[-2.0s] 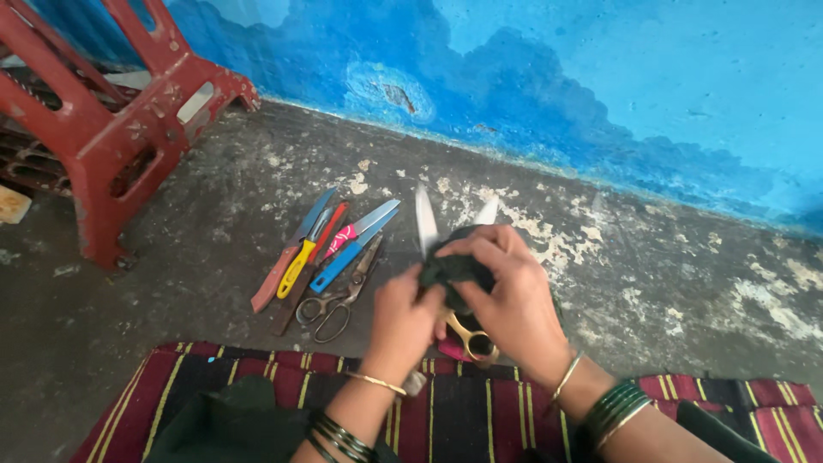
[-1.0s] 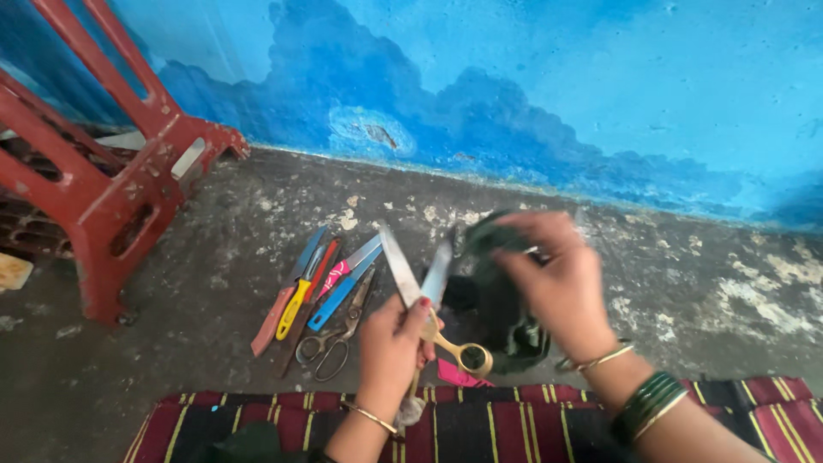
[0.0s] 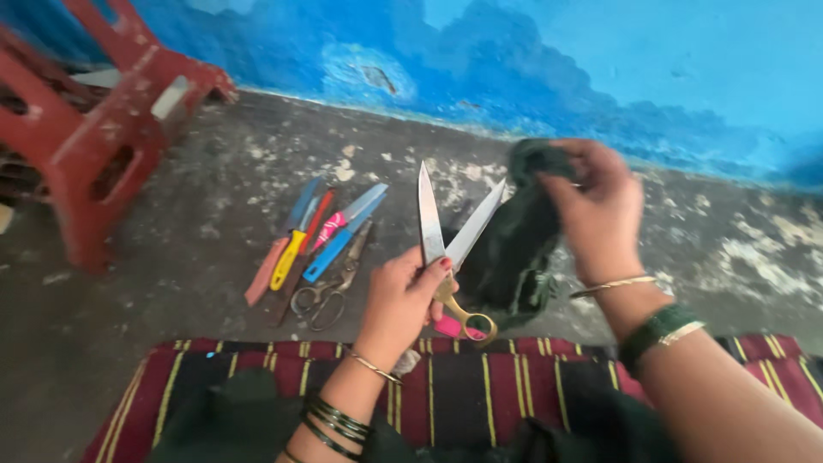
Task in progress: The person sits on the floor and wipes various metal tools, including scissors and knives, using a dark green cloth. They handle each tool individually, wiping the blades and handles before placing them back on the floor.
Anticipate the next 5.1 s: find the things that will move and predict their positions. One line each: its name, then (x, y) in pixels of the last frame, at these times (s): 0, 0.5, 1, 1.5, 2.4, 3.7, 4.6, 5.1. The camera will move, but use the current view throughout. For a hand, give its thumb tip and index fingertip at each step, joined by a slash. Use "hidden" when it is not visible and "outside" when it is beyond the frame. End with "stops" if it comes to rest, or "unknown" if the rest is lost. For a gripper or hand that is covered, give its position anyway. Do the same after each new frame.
large brass-handled scissors: (442, 279) (451, 286) (431, 271) (360, 239) (352, 253) (415, 279) (426, 269) (431, 268)
dark green cloth: (517, 242) (513, 254) (464, 255) (506, 256) (523, 256) (413, 241) (507, 237) (488, 245)
left hand: (443, 263)/(450, 267) (457, 267)/(459, 282) (432, 258)/(439, 270) (356, 216)/(367, 220) (347, 233)/(360, 236) (413, 250)/(421, 255) (431, 256)/(438, 266) (435, 254)/(446, 261)
right hand: (539, 180)/(546, 148) (520, 194)/(528, 166) (469, 246)/(458, 214) (515, 198)/(514, 176) (574, 205)/(577, 188) (442, 248)/(415, 218) (534, 157)/(531, 149) (487, 192)/(483, 180)

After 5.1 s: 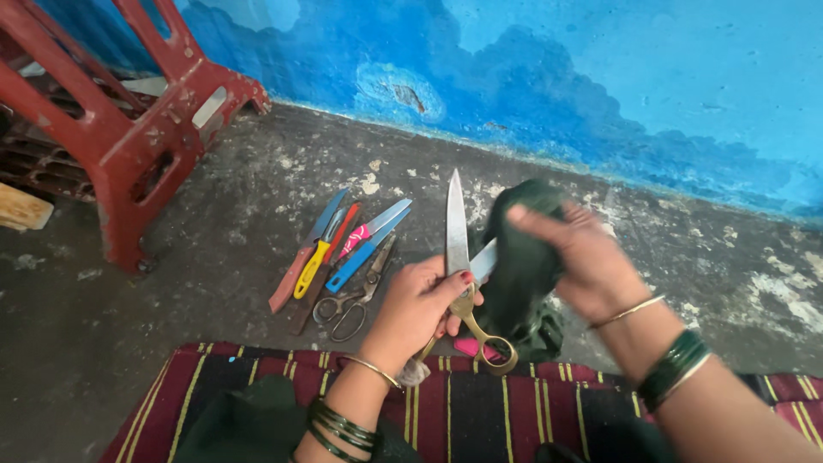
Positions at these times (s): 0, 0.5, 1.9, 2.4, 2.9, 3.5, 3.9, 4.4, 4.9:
large brass-handled scissors: (460, 289) (455, 286) (452, 281) (479, 274) (462, 276) (452, 278) (474, 298) (471, 285) (476, 304)
dark green cloth: (521, 270) (510, 277) (541, 271) (525, 271) (504, 282) (516, 281) (513, 292) (506, 300) (555, 272)
left hand: (466, 275)/(476, 283) (459, 275)/(469, 280) (453, 268)/(464, 270) (477, 278)/(470, 280) (468, 302)/(453, 263) (452, 281)/(476, 270) (484, 311)/(499, 300) (482, 301)/(476, 296) (474, 325)/(458, 313)
right hand: (522, 216)/(518, 204) (500, 233)/(495, 227) (566, 189)/(559, 186) (513, 225)/(507, 226) (492, 241)/(493, 229) (508, 228)/(495, 225) (484, 265)/(479, 255) (478, 267)/(476, 261) (576, 189)/(572, 187)

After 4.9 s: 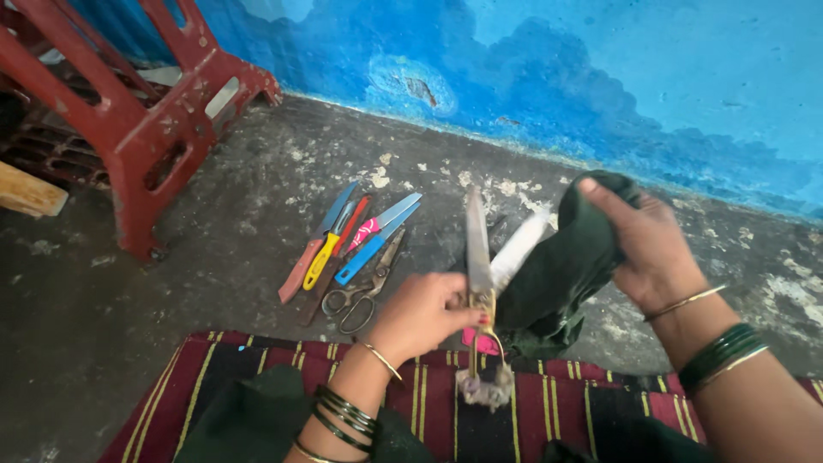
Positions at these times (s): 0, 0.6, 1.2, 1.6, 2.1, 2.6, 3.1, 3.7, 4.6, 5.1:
large brass-handled scissors: (482, 298) (484, 283) (428, 235) (423, 229) (357, 230) (398, 230) (395, 220) (410, 222) (405, 223) (429, 224)
dark green cloth: (563, 268) (550, 268) (515, 297) (491, 294) (498, 283) (482, 305) (492, 310) (498, 298) (490, 287) (486, 308)
left hand: (480, 319)/(464, 308) (490, 301)/(484, 287) (444, 244)/(443, 249) (438, 244)/(437, 248) (369, 226)/(378, 234) (413, 232)/(414, 241) (413, 228)/(413, 232) (429, 232)/(429, 235) (417, 229)/(417, 227) (438, 236)/(440, 221)
right hand: (586, 185)/(582, 183) (571, 190)/(561, 194) (496, 253)/(491, 266) (469, 277)/(473, 276) (523, 223)/(495, 227) (498, 238)/(464, 252) (479, 251)/(473, 268) (491, 247)/(501, 250) (494, 243)/(497, 244) (483, 244)/(463, 262)

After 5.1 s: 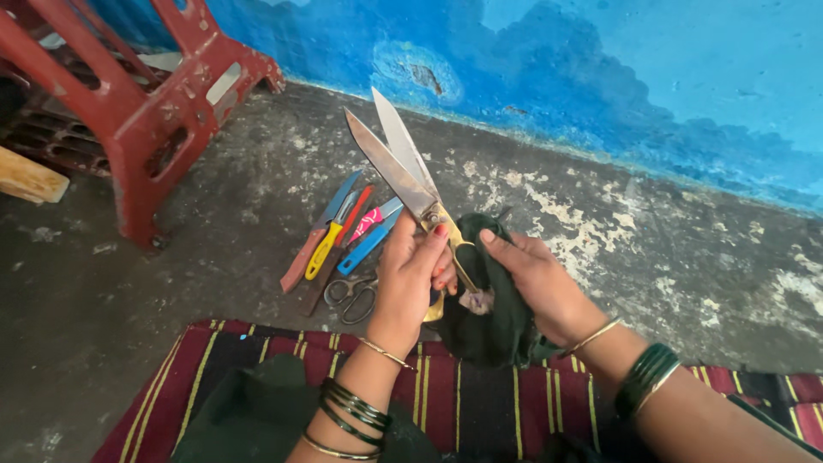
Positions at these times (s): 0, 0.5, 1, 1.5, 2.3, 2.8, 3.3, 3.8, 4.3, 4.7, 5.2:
large brass-handled scissors: (433, 215) (390, 209) (395, 210) (428, 217) (426, 217) (439, 222) (403, 215) (426, 219) (407, 216) (409, 219) (433, 226)
dark green cloth: (491, 302) (504, 280) (480, 297) (513, 264) (520, 269) (472, 279) (528, 254) (506, 278) (501, 266) (508, 284) (472, 258)
left hand: (443, 226)/(445, 211) (404, 218)/(404, 211) (404, 219)/(406, 216) (439, 228)/(439, 217) (438, 227)/(439, 211) (449, 233)/(449, 223) (425, 219)/(420, 222) (441, 230)/(437, 221) (425, 227)/(422, 228) (429, 230)/(426, 227) (443, 232)/(438, 228)
right hand: (489, 235)/(468, 254) (511, 223)/(503, 209) (500, 299)/(473, 284) (505, 243)/(490, 215) (540, 209)/(522, 219) (478, 252)/(484, 247) (539, 208)/(539, 209) (508, 229)/(499, 239) (468, 266)/(487, 250) (488, 239)/(484, 241) (459, 271)/(478, 262)

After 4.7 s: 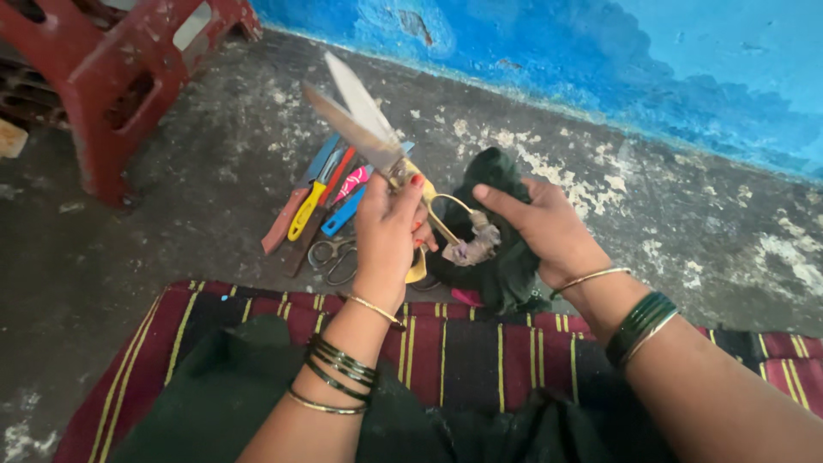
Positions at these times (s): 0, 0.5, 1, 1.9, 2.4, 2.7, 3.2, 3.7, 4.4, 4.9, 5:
large brass-handled scissors: (399, 168) (403, 41) (438, 40) hidden (399, 109) (377, 200) (404, 195) (410, 198) stops
dark green cloth: (502, 238) (465, 211) (495, 218) (489, 248) (622, 187) (670, 180) (641, 185) (630, 199) (621, 201) (555, 233) (525, 248)
long black iron scissors: (461, 226) (461, 226) (461, 226) (461, 226) (461, 226) (461, 226) (461, 226) (477, 197) (409, 196) (508, 168) (559, 186)
left hand: (420, 181)/(417, 178) (435, 183)/(430, 180) (424, 169)/(419, 169) (416, 175)/(415, 161) (374, 186)/(369, 185) (360, 224)/(354, 229) (390, 218)/(374, 212) (435, 266)/(431, 228) (392, 256)/(379, 211) (471, 248)/(455, 216) (485, 250)/(478, 218)
right hand: (482, 191)/(478, 194) (451, 223)/(471, 216) (492, 193)/(493, 207) (478, 215)/(487, 222) (665, 96)/(677, 83) (707, 75)/(710, 68) (696, 84)/(697, 77) (676, 98)/(687, 95) (654, 106)/(670, 104) (547, 163)/(538, 165) (498, 198)/(501, 197)

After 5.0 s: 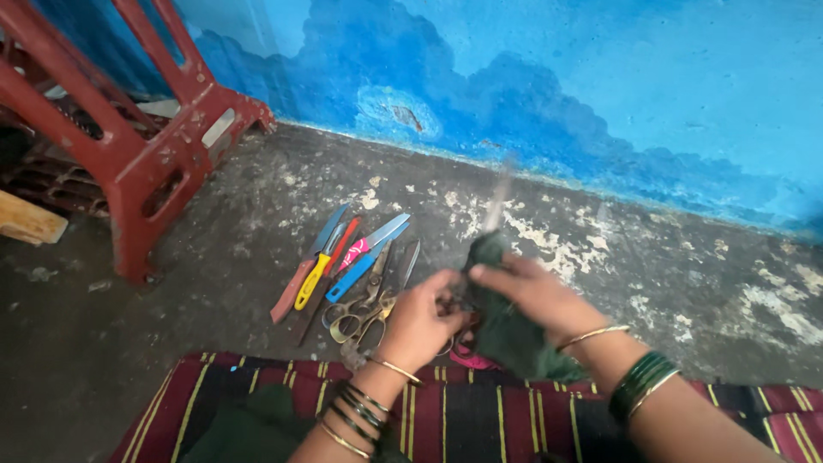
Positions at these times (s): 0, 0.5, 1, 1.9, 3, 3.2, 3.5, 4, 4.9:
dark green cloth: (508, 315) (510, 280) (508, 286) (549, 260) (550, 273) (563, 260) (495, 312) (506, 296) (541, 279)
long black iron scissors: (473, 296) (437, 289) (491, 316) (482, 304) (510, 317) (461, 281) (488, 250) (450, 275) (476, 303)
left hand: (472, 318)/(463, 288) (452, 308)/(440, 295) (487, 319)/(490, 309) (476, 316)/(472, 300) (505, 324)/(508, 310) (456, 287)/(456, 277) (458, 305)/(472, 295) (441, 289)/(450, 286) (462, 315)/(470, 306)
right hand: (479, 271)/(484, 269) (519, 234)/(507, 211) (503, 269)/(513, 250) (565, 201)/(575, 187) (566, 213)/(580, 194) (588, 202)/(591, 192) (477, 261)/(472, 268) (507, 252)/(498, 255) (566, 199)/(562, 205)

